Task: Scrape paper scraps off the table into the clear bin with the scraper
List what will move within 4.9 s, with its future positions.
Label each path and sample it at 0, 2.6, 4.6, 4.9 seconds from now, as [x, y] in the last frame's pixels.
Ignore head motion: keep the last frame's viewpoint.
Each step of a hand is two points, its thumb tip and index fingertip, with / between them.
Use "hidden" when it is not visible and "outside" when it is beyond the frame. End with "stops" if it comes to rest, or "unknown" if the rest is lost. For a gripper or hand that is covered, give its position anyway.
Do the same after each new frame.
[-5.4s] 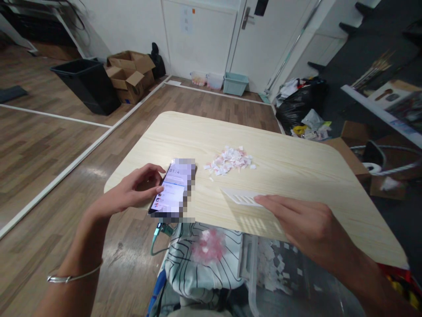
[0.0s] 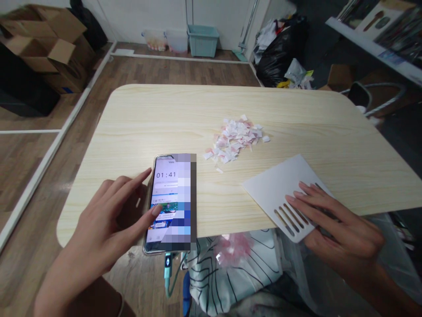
left hand: [153, 204]/[156, 171] [146, 252]/[172, 228] [159, 194]/[141, 198] [165, 209]/[144, 199]

